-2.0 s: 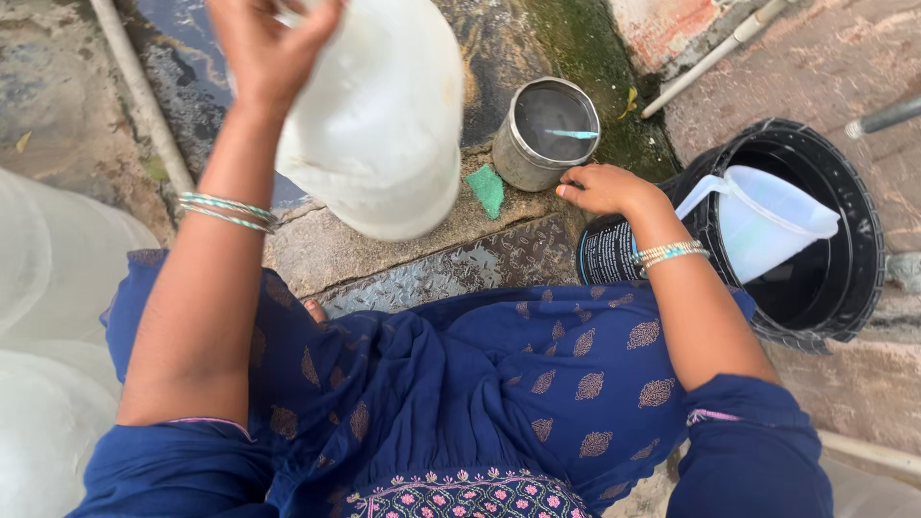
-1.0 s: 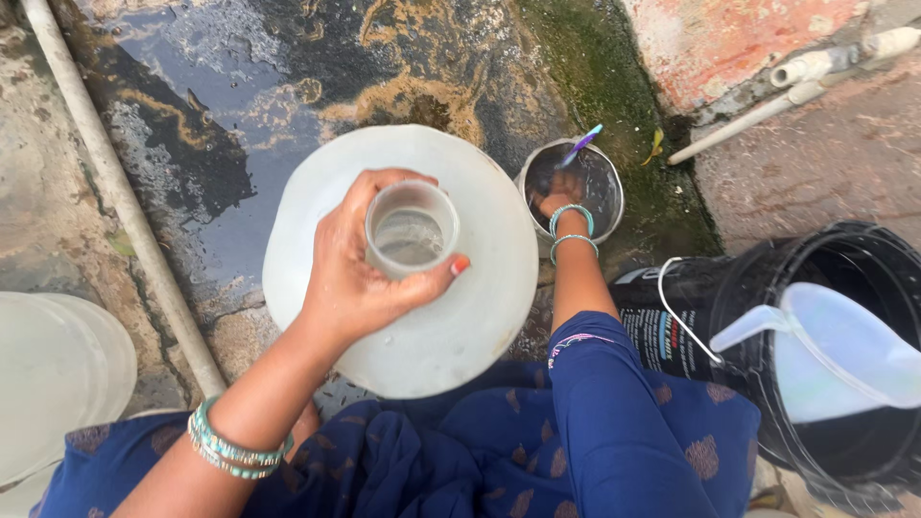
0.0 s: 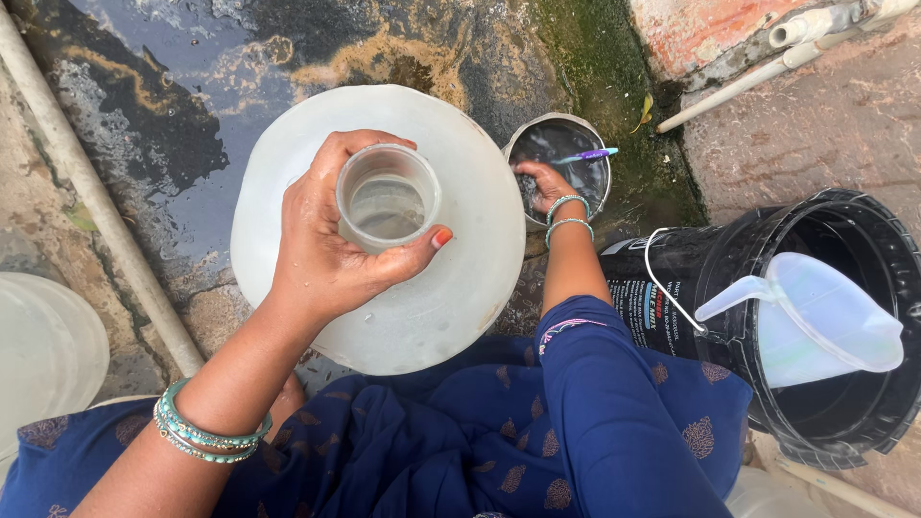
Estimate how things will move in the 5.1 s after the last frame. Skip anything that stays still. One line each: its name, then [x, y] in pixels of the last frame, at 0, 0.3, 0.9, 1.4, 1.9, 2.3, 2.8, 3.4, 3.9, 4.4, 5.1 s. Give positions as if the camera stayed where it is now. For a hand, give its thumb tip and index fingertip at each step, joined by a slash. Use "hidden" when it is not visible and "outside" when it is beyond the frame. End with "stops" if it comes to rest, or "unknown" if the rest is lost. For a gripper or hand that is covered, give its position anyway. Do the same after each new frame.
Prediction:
large translucent plastic water jug: [380, 230] [382, 234] [382, 244] [455, 228] [488, 215] [488, 213] [483, 207] [483, 208] [479, 204] [425, 229] [394, 226]
handful of dark gravel: hidden [544, 168] [570, 165] [636, 128] [757, 66] [756, 68] [753, 60] [745, 75] [740, 78] hidden hidden
left hand: [441, 237]/[405, 161] [438, 235]/[398, 163] [439, 218]/[396, 147] [588, 160]/[574, 71] [666, 146]/[674, 65] [669, 156]/[675, 78] [676, 149]/[671, 64] [669, 149]/[669, 69] [661, 153]/[675, 67] [473, 237]/[486, 158] [434, 276]/[435, 205]
right hand: [506, 155]/[501, 153] [552, 128]/[532, 134] [598, 130]/[595, 118] [668, 92]/[675, 75] outside outside/[806, 2] outside/[791, 21] [906, 20]/[767, 40] [840, 43]/[823, 26] [522, 149]/[523, 152] [508, 203]/[525, 196]

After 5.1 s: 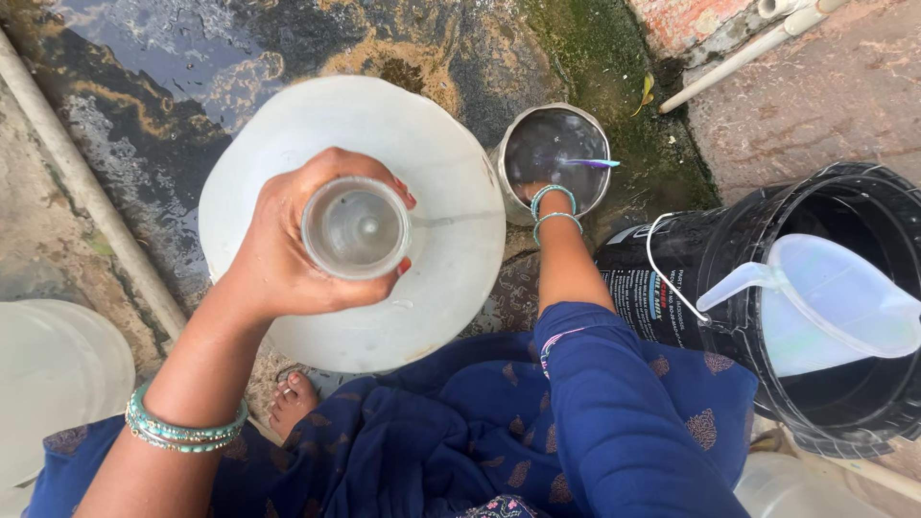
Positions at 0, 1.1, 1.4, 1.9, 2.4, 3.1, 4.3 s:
large translucent plastic water jug: [354, 226] [344, 210] [338, 211] [342, 214] [368, 212] [442, 202] [448, 183]
handful of dark gravel: hidden hidden hidden [545, 152] [564, 145] [648, 83] [695, 18]
left hand: [401, 273]/[393, 202] [399, 252]/[388, 177] [395, 245]/[383, 168] [401, 248]/[390, 169] [431, 218]/[420, 137] [562, 146]/[563, 46] [635, 122]/[641, 35]
right hand: [507, 190]/[524, 182] [503, 190]/[513, 176] [505, 171]/[510, 167] [545, 117]/[532, 120] [587, 107]/[579, 101] [690, 44]/[690, 34] outside

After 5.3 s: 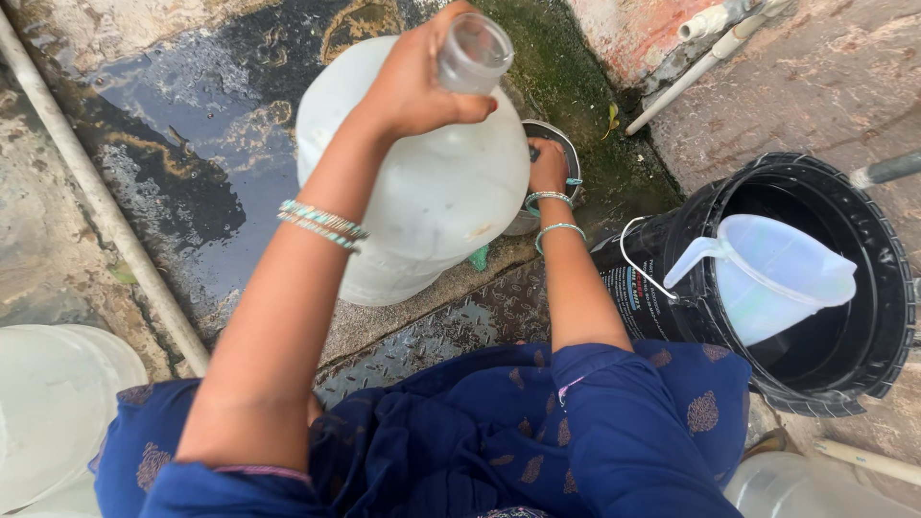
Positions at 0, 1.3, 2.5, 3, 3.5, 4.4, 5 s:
large translucent plastic water jug: [410, 170] [336, 295] [375, 279] [334, 273] [324, 284] [337, 290] [337, 284]
purple and teal toothbrush: [573, 181] [585, 42] [435, 246] [374, 206] [375, 183] [376, 251] [390, 257]
left hand: [488, 108]/[482, 25] [367, 239]/[328, 184] [421, 290]/[449, 204] [411, 240]/[419, 197] [389, 217]/[414, 217] [406, 314]/[424, 238] [401, 310]/[417, 243]
right hand: [505, 142]/[517, 131] [600, 68]/[618, 49] [423, 266]/[425, 225] [366, 193]/[369, 188] unknown

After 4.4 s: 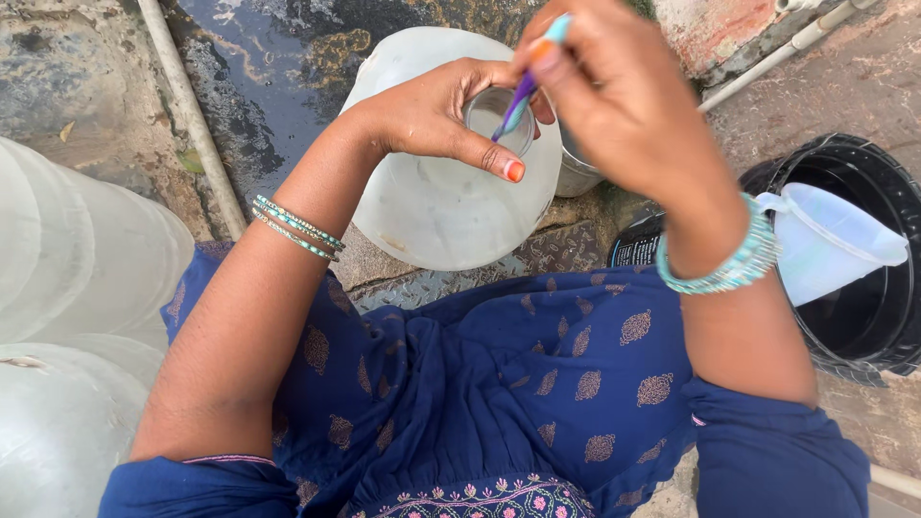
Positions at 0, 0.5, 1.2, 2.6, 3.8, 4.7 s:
purple and teal toothbrush: [520, 98] [546, 89] [498, 109] [541, 94] hidden [562, 85]
left hand: [514, 181]/[538, 120] [509, 177]/[531, 123] [518, 169]/[534, 113] [508, 178]/[528, 115] [517, 159]/[532, 104] [515, 167]/[535, 98]
right hand: [551, 48]/[542, 69] [614, 14]/[573, 42] [525, 36]/[512, 65] [606, 56]/[601, 65] unknown

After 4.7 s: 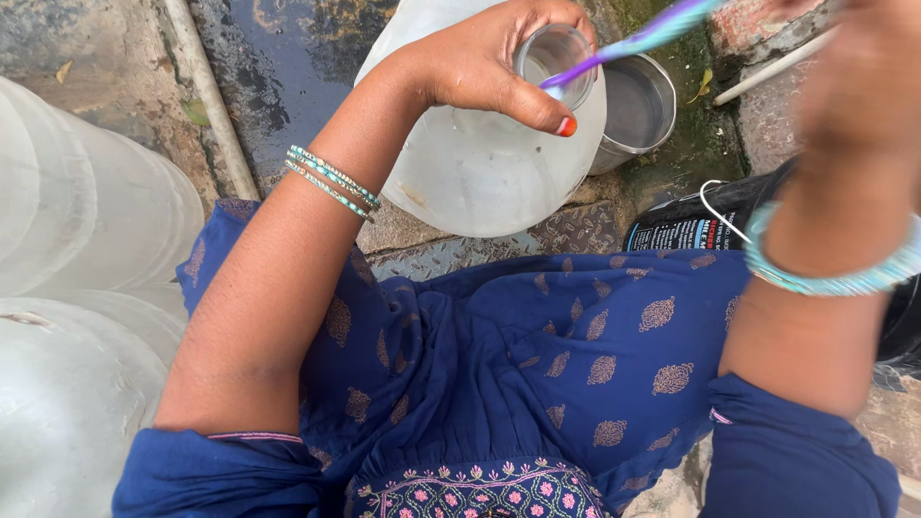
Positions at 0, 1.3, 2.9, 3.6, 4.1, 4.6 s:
large translucent plastic water jug: [482, 115] [500, 110] [493, 109] [497, 111] [479, 90] [479, 90]
purple and teal toothbrush: [622, 48] [583, 56] [558, 60] hidden hidden outside
left hand: [560, 135]/[589, 61] [602, 114]/[593, 1] [556, 122]/[590, 28] [558, 77]/[538, 69] [167, 185]/[174, 178] [316, 314]/[315, 303]
right hand: [733, 13]/[692, 28] outside/[588, 38] [624, 39]/[616, 52] unknown

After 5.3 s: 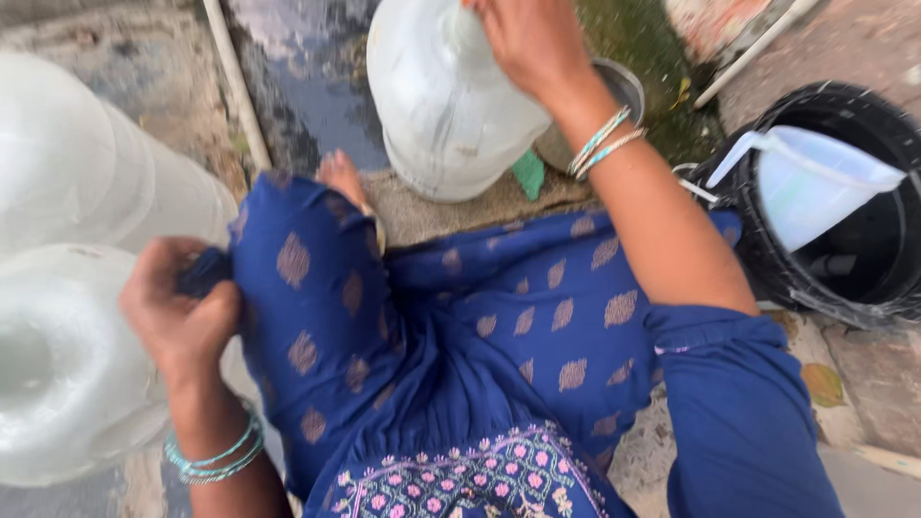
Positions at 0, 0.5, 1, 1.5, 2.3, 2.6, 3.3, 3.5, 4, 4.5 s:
large translucent plastic water jug: [458, 89] [458, 89] [472, 102] [472, 98] [488, 96] [493, 94] [482, 97] [479, 96] [486, 114] [480, 99]
purple and teal toothbrush: [471, 6] [478, 22] [494, 27] [481, 45] outside [537, 24] outside outside [501, 53] [507, 15]
left hand: [213, 291]/[203, 270] [273, 72]/[250, 55] [499, 103]/[520, 31] [497, 93]/[521, 22] [533, 88]/[554, 30] [534, 88]/[560, 40] [501, 94]/[535, 47] [495, 93]/[530, 39] [511, 133]/[545, 81] [501, 97]/[540, 24]

